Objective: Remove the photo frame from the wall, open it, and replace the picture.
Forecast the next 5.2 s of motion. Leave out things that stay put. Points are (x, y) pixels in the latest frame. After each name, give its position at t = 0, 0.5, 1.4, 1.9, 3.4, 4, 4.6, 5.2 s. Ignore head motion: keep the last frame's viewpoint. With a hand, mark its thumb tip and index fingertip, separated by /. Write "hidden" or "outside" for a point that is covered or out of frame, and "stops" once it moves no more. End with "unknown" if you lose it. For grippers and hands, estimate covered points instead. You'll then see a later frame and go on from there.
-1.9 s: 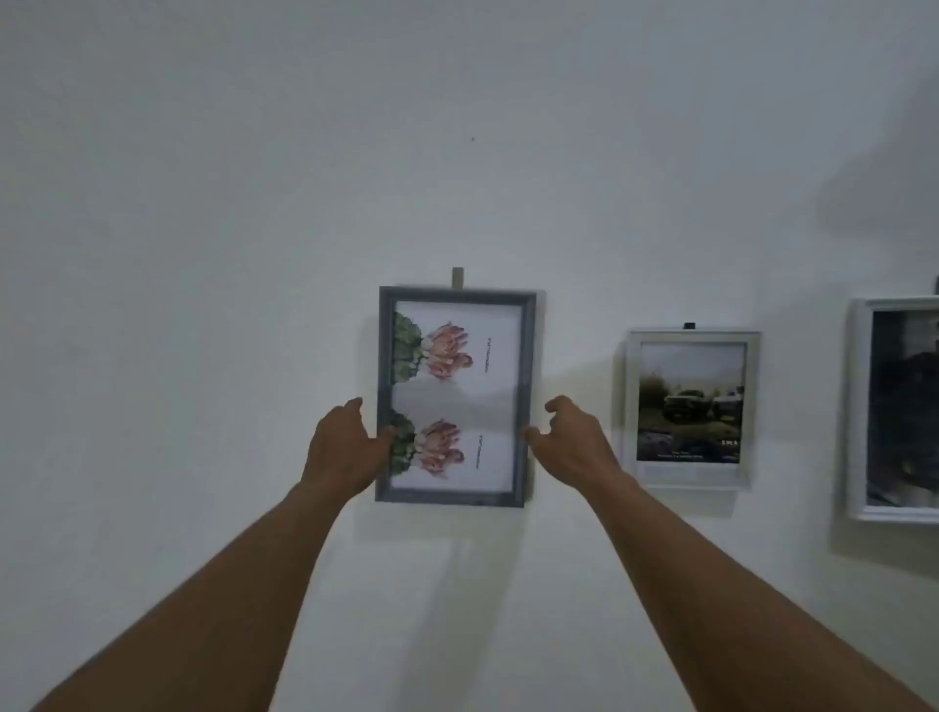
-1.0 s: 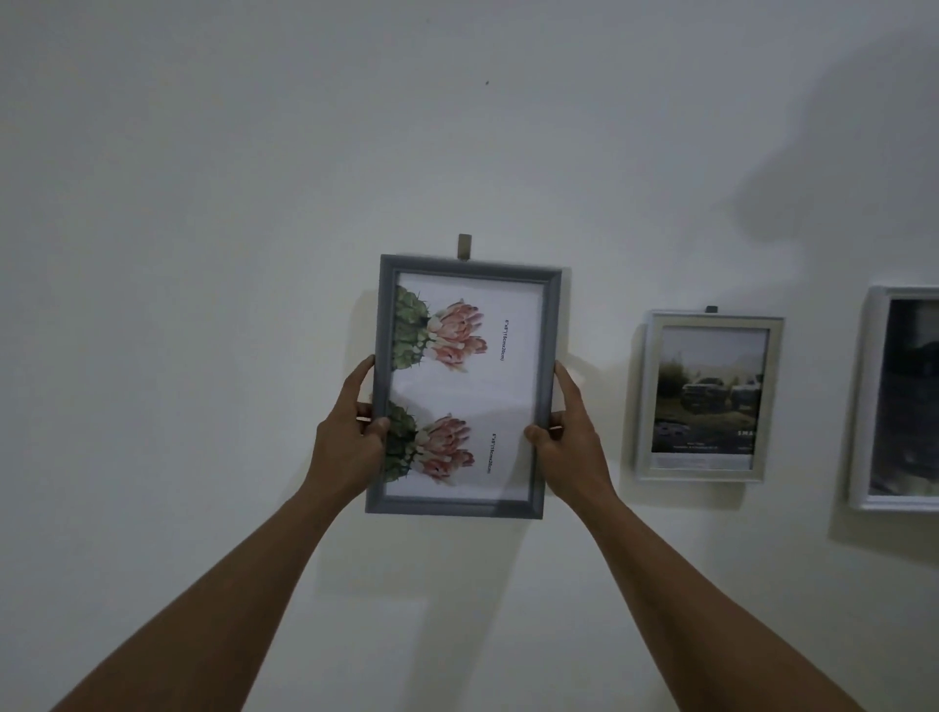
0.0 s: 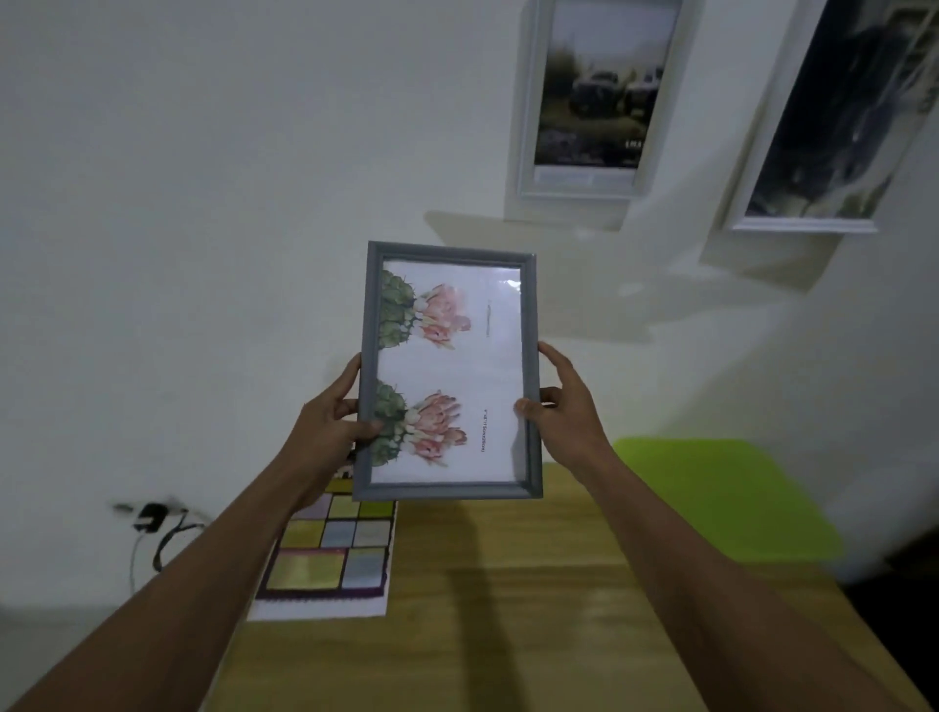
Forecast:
gray photo frame: (449, 373) (463, 488) (535, 507) (511, 550) (503, 573) stops
stained brown backing board: hidden hidden (518, 513) (510, 551) (505, 583) (504, 578) (506, 569) (494, 562)
pink flower print: (448, 373) (463, 488) hidden hidden hidden hidden hidden hidden
left hand: (378, 427)/(365, 354) (422, 513)/(409, 461) (525, 524)/(504, 494) (467, 549)/(446, 515) (495, 682)/(438, 587) (501, 678)/(438, 584) (465, 593)/(448, 568) (459, 578)/(433, 537)
right hand: (520, 403)/(535, 345) (511, 494)/(522, 461) (546, 468)/(573, 416) (567, 524)/(569, 477) (525, 553)/(539, 518) (525, 545)/(538, 506) (547, 530)/(538, 498) (536, 544)/(546, 509)

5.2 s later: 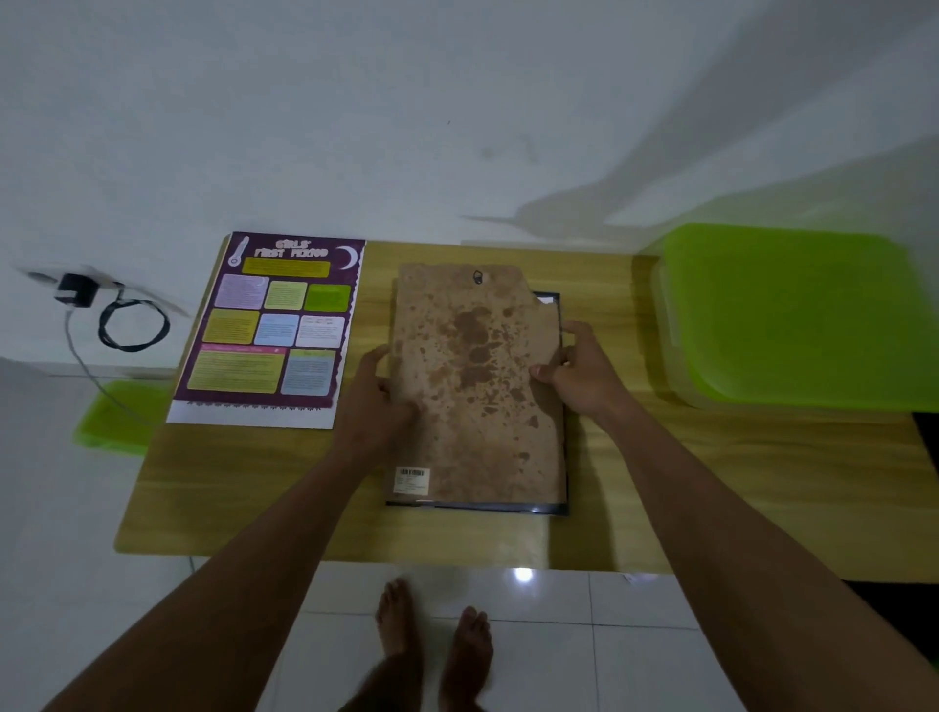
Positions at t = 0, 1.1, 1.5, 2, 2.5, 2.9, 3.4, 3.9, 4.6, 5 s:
stained brown backing board: (474, 382) (759, 346) (770, 335) (776, 332) stops
pink flower print: hidden (482, 392) (482, 392) (482, 392) (482, 392) (482, 392) (482, 392) (479, 382) (487, 363) (481, 347)
left hand: (422, 400)/(392, 347) (747, 355)/(711, 288) (753, 341)/(706, 286) (756, 336)/(709, 296) (548, 365)/(519, 336) (442, 414)/(413, 372) (431, 436)/(409, 395) (428, 424)/(406, 379) (427, 388)/(406, 371) (409, 345)/(405, 314)
right hand: (532, 366)/(554, 321) (836, 345)/(855, 310) (836, 341)/(851, 316) (833, 339)/(834, 329) (642, 331)/(644, 314) (524, 402)/(542, 385) (501, 409)/(551, 391) (534, 394)/(547, 375) (550, 369)/(547, 350) (544, 341)/(568, 316)

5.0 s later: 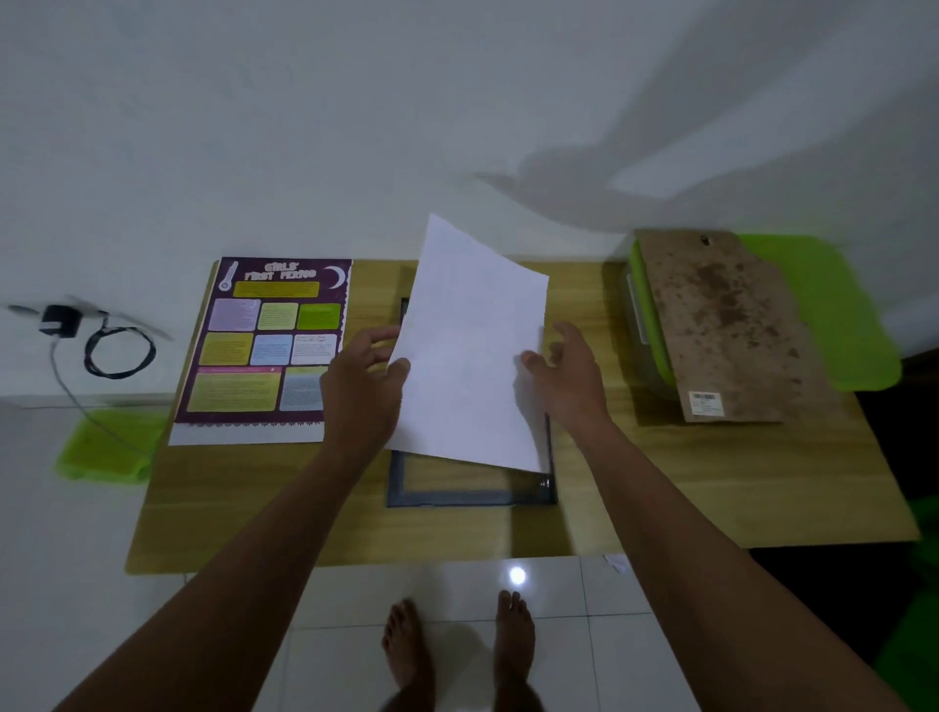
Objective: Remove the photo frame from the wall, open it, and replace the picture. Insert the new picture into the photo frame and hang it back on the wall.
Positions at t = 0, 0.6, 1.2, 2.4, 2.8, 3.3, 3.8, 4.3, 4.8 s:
pink flower print: (469, 355) (503, 323) (518, 433) (627, 493) (628, 494) (630, 511) (637, 506) (645, 506) (645, 506)
left hand: (405, 358)/(399, 329) (451, 329)/(431, 299) (473, 420)/(445, 351) (600, 488)/(585, 454) (607, 493)/(586, 465) (605, 526)/(583, 499) (603, 478)/(573, 457) (357, 382)/(335, 358) (232, 375)/(213, 350)
right hand: (526, 347)/(547, 323) (551, 294)/(542, 251) (586, 426)/(596, 362) (694, 486)/(692, 447) (693, 485)/(694, 448) (681, 508)/(690, 468) (661, 472)/(664, 440) (436, 384)/(447, 354) (301, 358)/(323, 350)

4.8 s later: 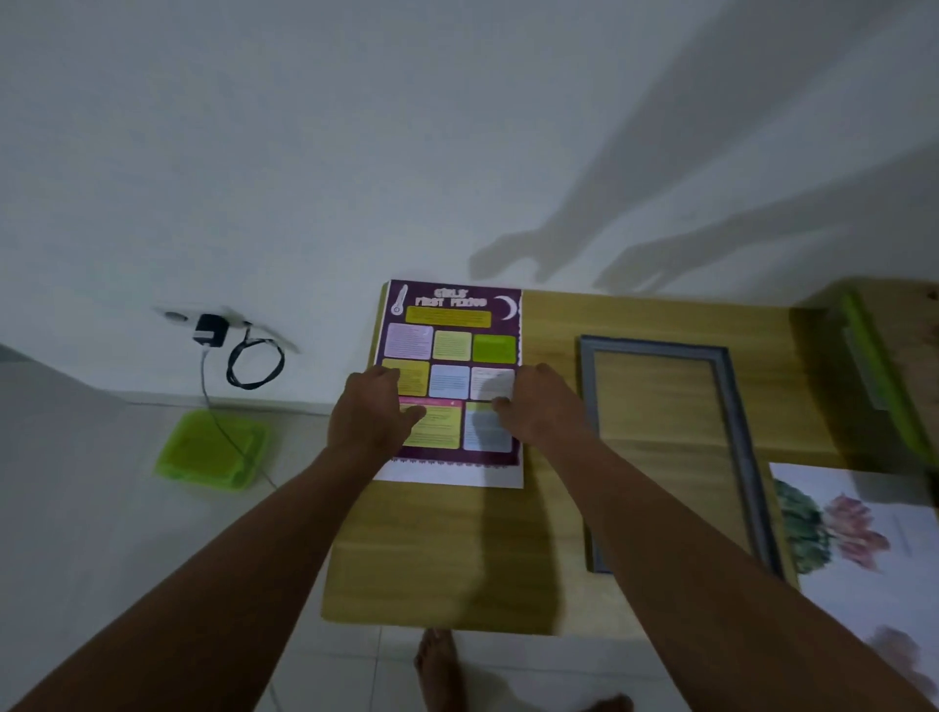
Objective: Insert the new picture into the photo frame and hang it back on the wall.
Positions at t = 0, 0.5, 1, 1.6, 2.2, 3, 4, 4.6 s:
purple poster with colored boxes: (448, 370) (448, 370) (448, 366) (447, 367) (447, 354) (525, 257) (684, 473) (677, 456)
left hand: (427, 410)/(404, 380) (424, 415)/(397, 381) (421, 412)/(395, 381) (420, 411)/(393, 379) (408, 385)/(393, 359) (478, 336)/(499, 321) (641, 449)/(624, 413) (658, 469)/(633, 407)
right hand: (496, 397)/(510, 387) (484, 397)/(516, 375) (495, 385)/(511, 378) (501, 378)/(515, 373) (509, 369)/(505, 357) (485, 240)/(502, 265) (740, 442)/(745, 411) (699, 463)/(703, 408)

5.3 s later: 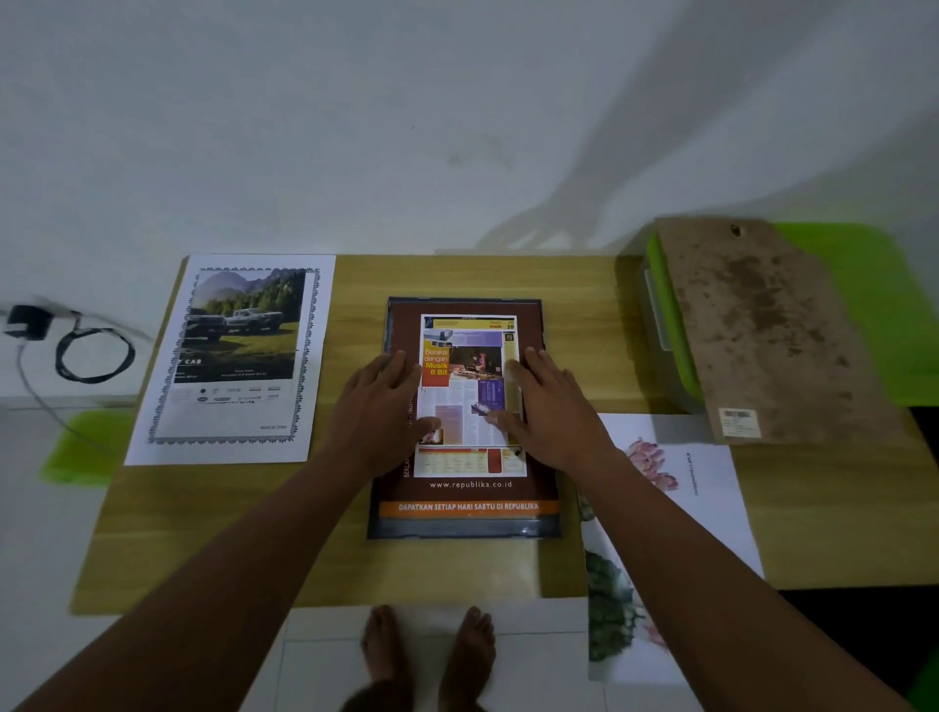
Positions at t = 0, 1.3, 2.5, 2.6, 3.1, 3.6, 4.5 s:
stained brown backing board: (772, 327) (750, 335) (482, 381) (470, 383) (470, 409) (466, 414) (461, 415)
purple poster with colored boxes: (467, 408) (468, 518) (468, 518) (468, 518) hidden hidden hidden
left hand: (440, 420)/(420, 358) (734, 345)/(703, 301) (422, 417)/(403, 340) (415, 417)/(384, 342) (408, 438)/(389, 372) (433, 449)/(406, 389) (439, 470)/(417, 377)
right hand: (489, 408)/(509, 360) (859, 358)/(870, 337) (537, 437)/(570, 360) (523, 435)/(558, 359) (519, 451)/(549, 380) (515, 457)/(537, 381) (493, 527)/(504, 396)

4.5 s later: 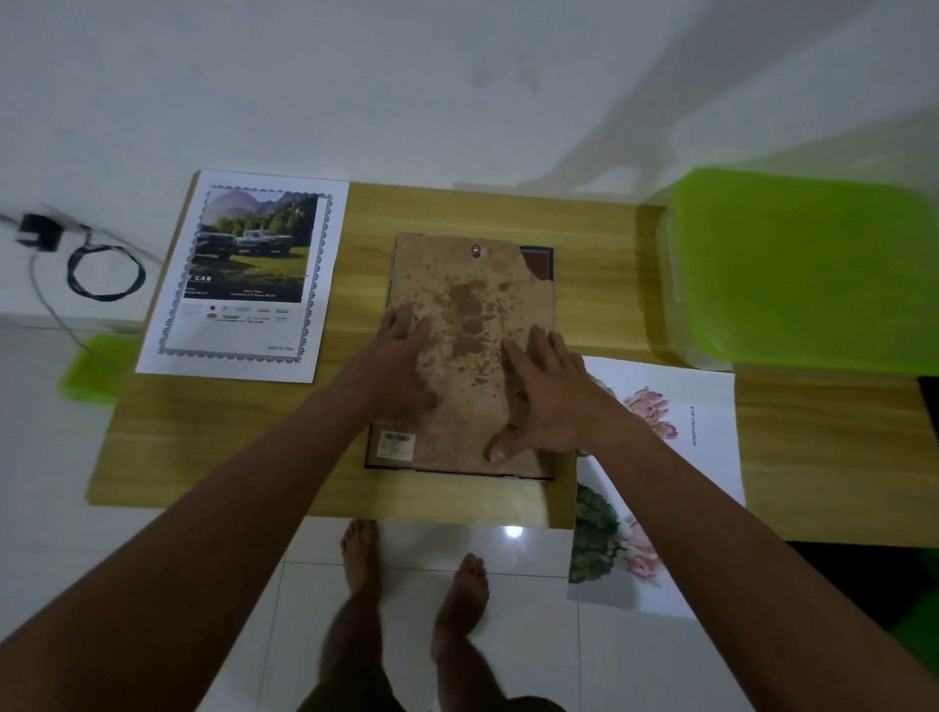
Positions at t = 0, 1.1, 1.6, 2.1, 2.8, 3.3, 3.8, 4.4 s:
gray photo frame: (465, 354) (465, 354) (465, 354) (467, 352) (457, 322) (466, 270) (496, 258) outside
stained brown backing board: (465, 352) (470, 358) (469, 355) (467, 353) (455, 322) (488, 291) hidden hidden
left hand: (440, 400)/(424, 309) (454, 383)/(458, 281) (453, 378)/(463, 285) (449, 381)/(382, 299) (404, 337)/(382, 232) (462, 324)/(469, 193) (588, 361)/(552, 231) unknown
right hand: (489, 456)/(510, 334) (495, 399)/(513, 310) (500, 373)/(521, 298) (498, 373)/(549, 321) (507, 333)/(540, 283) (451, 145)/(559, 60) (597, 93)/outside unknown

